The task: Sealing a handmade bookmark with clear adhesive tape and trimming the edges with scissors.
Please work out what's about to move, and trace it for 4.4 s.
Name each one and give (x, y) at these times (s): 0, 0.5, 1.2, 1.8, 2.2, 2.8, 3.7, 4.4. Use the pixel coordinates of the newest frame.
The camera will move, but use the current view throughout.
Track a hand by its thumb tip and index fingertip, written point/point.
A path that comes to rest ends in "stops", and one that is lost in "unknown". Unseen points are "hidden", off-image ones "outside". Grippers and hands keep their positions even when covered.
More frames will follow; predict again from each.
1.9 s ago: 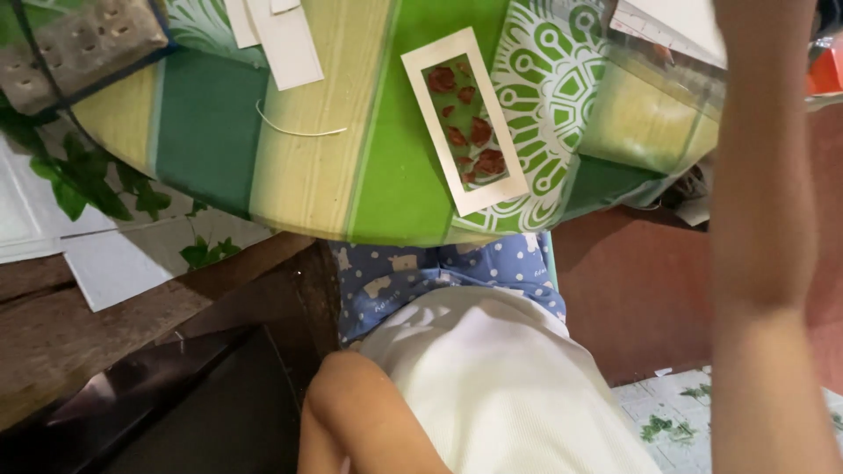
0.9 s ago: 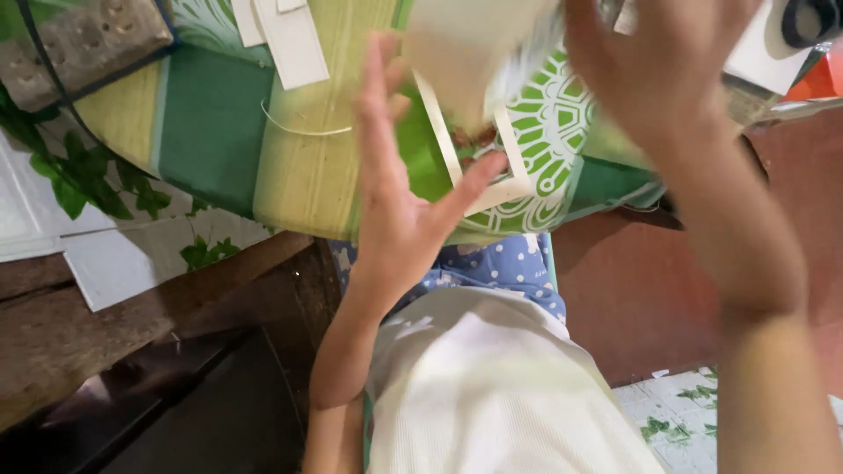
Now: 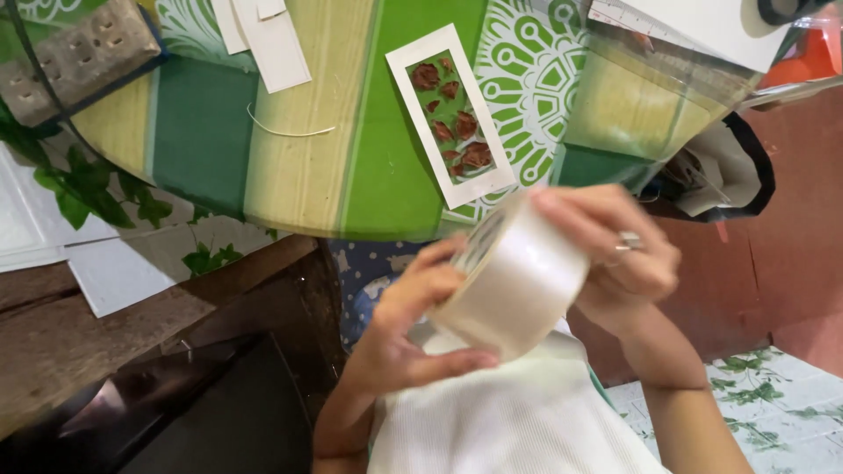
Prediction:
roll of clear tape: (511, 276) (464, 280) (442, 269) (401, 256) (437, 267) (462, 253) (451, 268) (445, 266)
left hand: (493, 369)/(487, 304) (498, 350)/(467, 324) (497, 326)/(478, 305) (466, 308)/(437, 293) (474, 327)/(449, 303) (475, 327)/(431, 279) (483, 334)/(480, 321) (486, 347)/(493, 328)
right hand: (530, 241)/(538, 205) (518, 310)/(508, 253) (510, 289)/(508, 265) (491, 278)/(491, 280) (490, 290)/(499, 272) (489, 366)/(488, 360) (515, 296)/(521, 259) (524, 283)/(529, 267)

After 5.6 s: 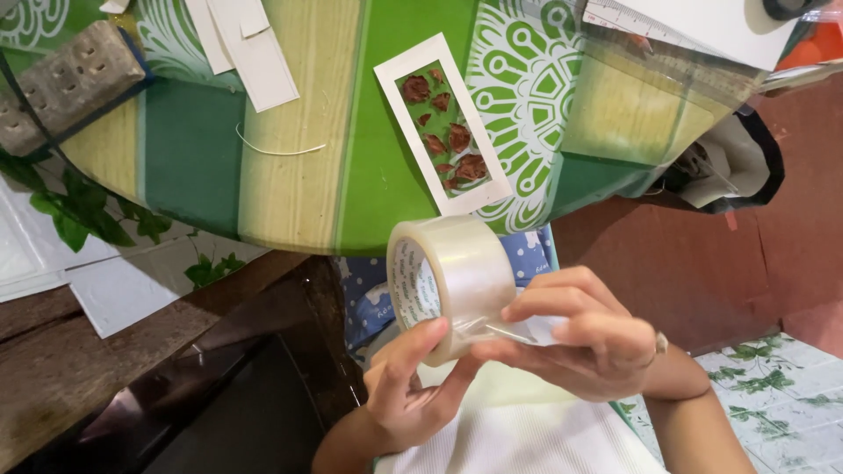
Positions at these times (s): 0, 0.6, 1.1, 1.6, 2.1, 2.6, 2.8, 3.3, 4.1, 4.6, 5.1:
roll of clear tape: (450, 286) (459, 290) (462, 290) (442, 278) (447, 285) (450, 285) (456, 288) (470, 290) (471, 294) (495, 371) (465, 361)
left hand: (482, 352)/(439, 323) (495, 361)/(449, 327) (495, 364)/(468, 324) (480, 347)/(449, 324) (483, 352)/(450, 329) (479, 353)/(442, 329) (482, 358)/(448, 333) (488, 361)/(481, 340) (497, 365)/(488, 323) (515, 438)/(515, 313) (477, 379)/(481, 308)
right hand: (493, 365)/(550, 328) (500, 348)/(502, 346) (480, 383)/(510, 394) (489, 376)/(505, 380) (492, 382)/(511, 390) (572, 471)/(510, 397) (572, 469)/(553, 441) (539, 465)/(521, 421) (495, 353)/(492, 352) (521, 372)/(506, 373) (498, 317)/(487, 313)

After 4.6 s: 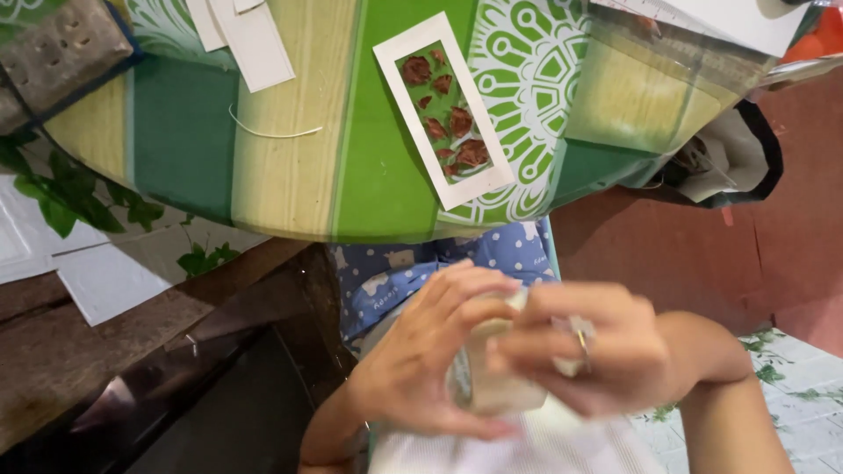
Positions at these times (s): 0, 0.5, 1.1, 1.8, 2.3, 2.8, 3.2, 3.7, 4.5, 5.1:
roll of clear tape: (498, 362) (467, 353) (475, 355) (472, 349) (484, 349) (481, 349) (477, 346) (473, 354) (496, 345) (508, 386)
left hand: (517, 430)/(519, 303) (479, 371)/(484, 300) (485, 362)/(509, 320) (487, 339)/(501, 303) (498, 375)/(524, 334) (503, 376)/(522, 322) (488, 381)/(518, 329) (491, 384)/(505, 338) (499, 365)/(537, 308) (512, 422)/(545, 340)
right hand: (524, 363)/(510, 364) (501, 309)/(491, 303) (518, 294)/(511, 286) (582, 271)/(586, 248) (601, 226)/(592, 225) (564, 215)/(555, 221) (589, 266)/(586, 261) (507, 323)/(506, 318) (587, 295)/(591, 264) (556, 361)/(558, 322)

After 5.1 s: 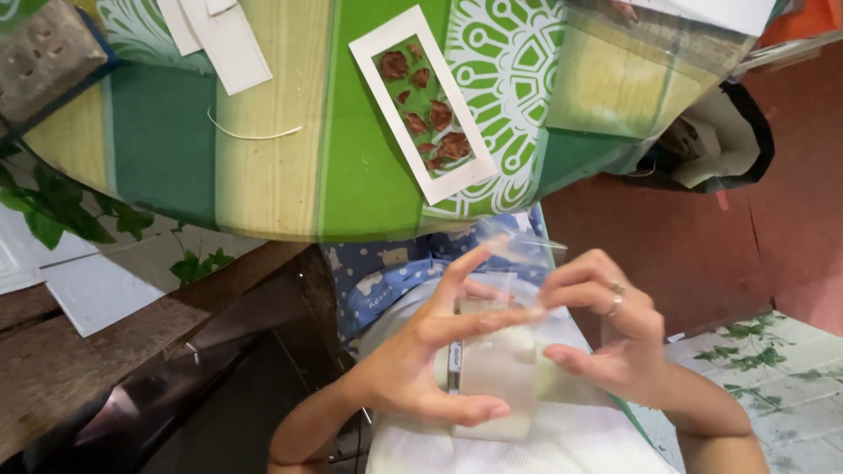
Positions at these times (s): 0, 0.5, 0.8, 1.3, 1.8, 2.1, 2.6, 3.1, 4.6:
roll of clear tape: (493, 375) (490, 372) (489, 367) (489, 362) (492, 362) (491, 363) (490, 359) (478, 350) (466, 342)
left hand: (497, 412)/(528, 327) (496, 403)/(527, 309) (497, 399)/(533, 302) (496, 391)/(528, 292) (495, 385)/(527, 286) (494, 411)/(519, 306) (496, 370)/(517, 311) (528, 341)/(546, 332) (490, 288)/(501, 308)
right hand: (542, 349)/(543, 310) (524, 328)/(523, 323) (528, 325)/(526, 322) (525, 314)/(531, 314) (498, 311)/(497, 255) (503, 309)/(491, 302) (544, 321)/(529, 325) (548, 269)/(527, 271) (530, 288)/(483, 248)

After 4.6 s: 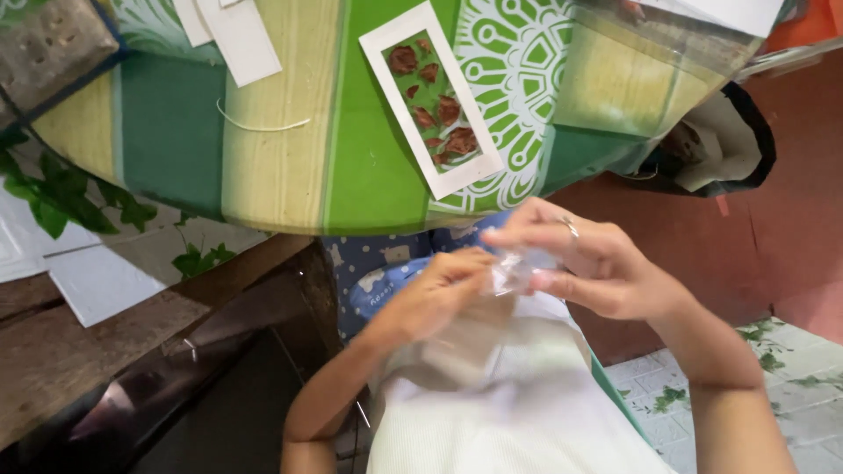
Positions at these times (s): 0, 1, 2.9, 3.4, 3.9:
roll of clear tape: (470, 336) (393, 316) (389, 313) (392, 323) (390, 328)
black-handled scissors: hidden hidden hidden (607, 247) (469, 251)
crumpled piece of clear tape: hidden (353, 217) (375, 207) stops
left hand: (494, 282)/(504, 302) (389, 246)/(420, 259) (404, 254)/(421, 260) (403, 261)/(424, 263) (396, 260)/(419, 265)
right hand: (536, 279)/(491, 239) (370, 219)/(370, 220) unknown

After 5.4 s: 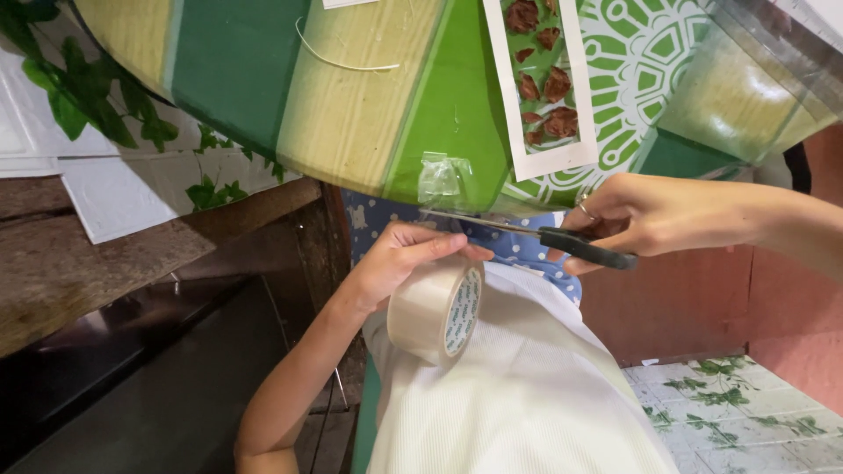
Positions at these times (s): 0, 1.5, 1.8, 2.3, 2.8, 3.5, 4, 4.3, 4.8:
roll of clear tape: (436, 309) (433, 319) (434, 322) (434, 324) (434, 325) (436, 324) (445, 327) (449, 331) (466, 334)
black-handled scissors: (560, 241) outside stops
crumpled piece of clear tape: (444, 179) (444, 179) (436, 169) (406, 174) (290, 210) (263, 137) (231, 51) outside outside
left hand: (459, 242)/(478, 249) (465, 264)/(480, 260) (468, 267)/(480, 265) (469, 272)/(482, 271) (460, 283)/(479, 268) (463, 281)/(481, 274) (476, 285)/(494, 276) (494, 298)/(511, 287) (511, 293)/(529, 291)
right hand: (570, 267)/(573, 277) (762, 120)/(723, 79) (462, 202)/(444, 171) (422, 161)/(411, 170) (336, 201)/(286, 188) outside outside (463, 199)/(444, 172) (536, 277)/(538, 278)

